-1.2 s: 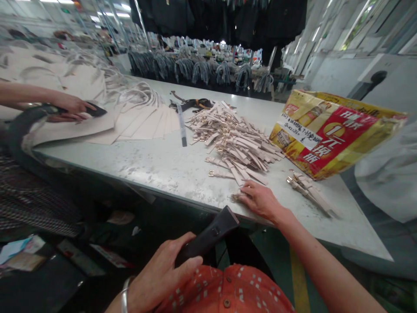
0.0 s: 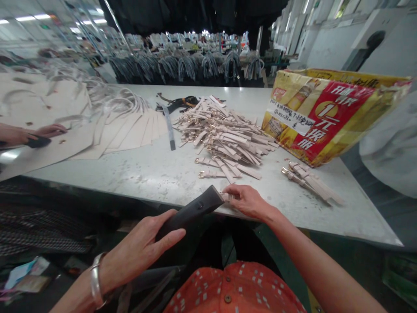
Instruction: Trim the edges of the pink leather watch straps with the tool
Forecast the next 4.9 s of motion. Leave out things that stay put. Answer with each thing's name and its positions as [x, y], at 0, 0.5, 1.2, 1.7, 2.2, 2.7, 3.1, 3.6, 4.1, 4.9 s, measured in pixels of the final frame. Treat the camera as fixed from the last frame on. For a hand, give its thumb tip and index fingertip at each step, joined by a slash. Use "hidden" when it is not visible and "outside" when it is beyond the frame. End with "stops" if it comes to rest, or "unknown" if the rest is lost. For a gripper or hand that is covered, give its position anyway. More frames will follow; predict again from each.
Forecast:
black electric trimmer: [194, 211] [211, 215] [216, 200] [222, 202] [223, 201] [232, 208] [229, 203] [232, 199] [232, 197] [217, 196]
pink leather buckle strap: [231, 197] [251, 202] [250, 199] [250, 199] [252, 199] [255, 198] [254, 197] [254, 197] [254, 196] [253, 201]
left hand: [185, 230]/[184, 222] [205, 229]/[199, 224] [214, 209]/[205, 205] [219, 210]/[210, 207] [219, 210]/[210, 205] [229, 221]/[218, 212] [229, 214]/[216, 207] [231, 211]/[217, 205] [230, 207]/[217, 205] [214, 206]/[202, 212]
right hand: [236, 201]/[224, 195] [247, 203]/[237, 196] [249, 201]/[242, 198] [252, 201]/[242, 198] [255, 202]/[248, 197] [256, 201]/[249, 192] [258, 199]/[250, 186] [258, 199]/[251, 185] [258, 198]/[251, 188] [259, 205]/[252, 203]

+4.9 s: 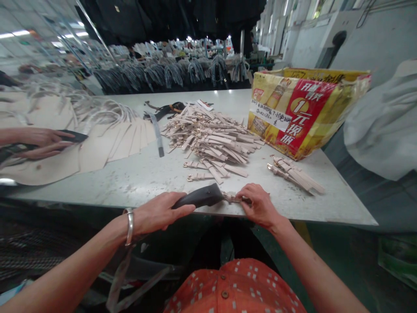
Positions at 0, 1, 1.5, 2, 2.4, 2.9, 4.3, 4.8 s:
black electric trimmer: [199, 197] [203, 197] [196, 203] [205, 205] [214, 203] [210, 202] [169, 215] [168, 217]
pink leather buckle strap: [237, 198] [237, 205] [232, 207] [237, 201] [238, 202] [238, 202] [282, 181] [282, 181]
left hand: [195, 207]/[185, 214] [200, 210]/[191, 212] [192, 215]/[184, 217] [204, 213]/[195, 213] [212, 210]/[201, 212] [208, 210]/[196, 214] [160, 230]/[158, 235] [157, 235]/[159, 234]
right hand: [244, 201]/[236, 201] [241, 211]/[227, 205] [237, 208]/[223, 205] [239, 207]/[233, 197] [239, 207]/[235, 203] [241, 207]/[234, 203] [209, 182]/[212, 174] [210, 172]/[213, 168]

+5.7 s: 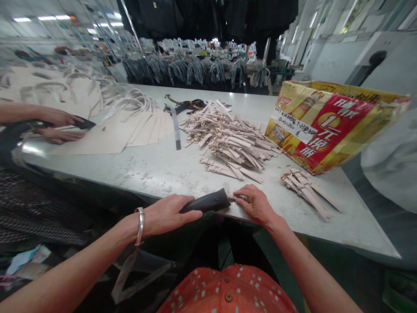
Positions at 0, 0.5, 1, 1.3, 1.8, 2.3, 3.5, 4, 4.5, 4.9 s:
black electric trimmer: [207, 203] [203, 203] [209, 199] [206, 198] [229, 203] [230, 201] [194, 205] [211, 202] [212, 196] [215, 196]
pink leather buckle strap: [238, 198] [234, 198] [236, 196] [238, 198] [252, 200] [253, 200] [232, 204] [244, 202] [246, 200] [248, 202]
left hand: [203, 212]/[193, 215] [201, 209]/[191, 213] [204, 207]/[194, 210] [205, 205]/[195, 210] [227, 215]/[213, 209] [230, 211]/[214, 208] [190, 216]/[181, 218] [208, 211]/[196, 213] [213, 204]/[201, 208] [214, 206]/[203, 208]
right hand: [237, 200]/[233, 196] [237, 201]/[234, 199] [240, 200]/[239, 201] [242, 201]/[238, 200] [251, 204]/[238, 184] [253, 202]/[239, 181] [235, 206]/[226, 197] [246, 205]/[242, 199] stops

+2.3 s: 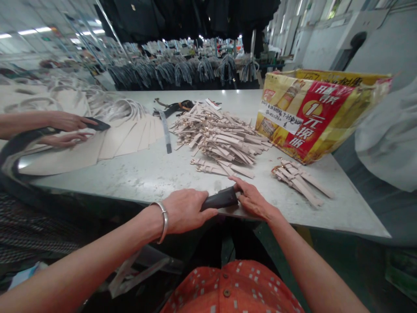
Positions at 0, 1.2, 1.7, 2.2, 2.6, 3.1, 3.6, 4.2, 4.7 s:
black electric trimmer: [218, 200] [180, 207] [199, 203] [200, 197] [202, 196] [224, 200] [219, 199] [207, 195] [202, 199]
pink leather buckle strap: [238, 197] [223, 200] [234, 198] [234, 197] [236, 198] [244, 198] [242, 200] [237, 200] [235, 199]
left hand: [217, 210]/[203, 208] [175, 219]/[169, 222] [195, 212]/[185, 215] [200, 205]/[190, 210] [200, 207]/[191, 209] [220, 210]/[208, 208] [217, 208]/[206, 207] [203, 205]/[193, 210] [200, 208]/[190, 213]
right hand: [244, 199]/[229, 179] [226, 204]/[217, 196] [237, 202]/[233, 197] [238, 201]/[234, 198] [240, 202]/[234, 198] [246, 199]/[237, 182] [246, 199]/[237, 182] [246, 199]/[236, 187] [239, 200]/[235, 199]

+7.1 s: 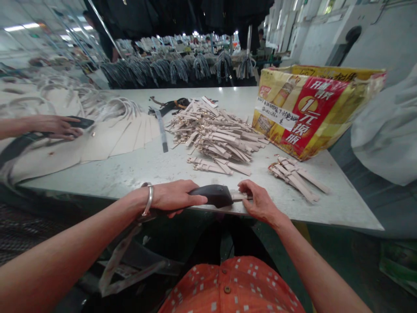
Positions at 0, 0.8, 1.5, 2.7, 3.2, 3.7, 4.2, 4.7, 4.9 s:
black electric trimmer: [211, 195] [214, 192] [208, 195] [205, 190] [209, 190] [200, 199] [197, 197] [175, 198] [172, 201]
pink leather buckle strap: [240, 197] [239, 197] [237, 198] [229, 202] [227, 202] [230, 200] [271, 173] [276, 181] [276, 181]
left hand: [208, 200]/[195, 206] [212, 200]/[200, 203] [205, 202]/[193, 209] [202, 199]/[194, 207] [209, 198]/[200, 207] [197, 210]/[189, 215] [192, 209]/[187, 214] [169, 212]/[167, 218] [166, 216]/[165, 222]
right hand: [248, 201]/[239, 189] [247, 201]/[237, 190] [244, 201]/[236, 197] [240, 202]/[234, 196] [239, 199]/[233, 198] [236, 193]/[236, 196] [271, 172]/[268, 170] [261, 168]/[257, 165] [212, 176]/[210, 172]

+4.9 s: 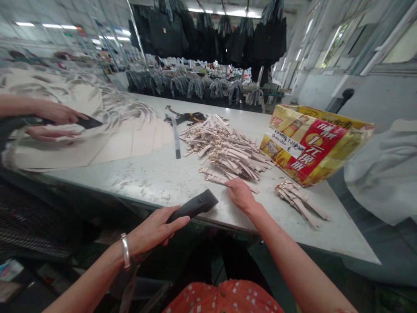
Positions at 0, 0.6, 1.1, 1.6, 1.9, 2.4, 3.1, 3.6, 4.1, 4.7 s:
black electric trimmer: [194, 206] [192, 214] [203, 217] [216, 211] [214, 210] [213, 204] [210, 204] [230, 203] [232, 205] [233, 206]
pink leather buckle strap: [220, 181] [227, 196] [240, 209] [242, 211] [238, 210] [238, 208] [239, 211] [246, 211] [246, 211] [246, 208]
left hand: [190, 219]/[183, 225] [188, 227]/[185, 229] [199, 229]/[192, 230] [212, 218]/[203, 221] [212, 217]/[201, 220] [212, 212]/[200, 218] [208, 212]/[196, 217] [232, 210]/[216, 214] [234, 212]/[217, 213] [234, 214]/[219, 216]
right hand: [227, 188]/[225, 184] [235, 196]/[234, 192] [244, 215]/[240, 204] [239, 212]/[236, 208] [240, 212]/[236, 208] [240, 212]/[235, 207] [242, 213]/[235, 208] [246, 217]/[240, 193] [250, 216]/[240, 195] [249, 210]/[242, 209]

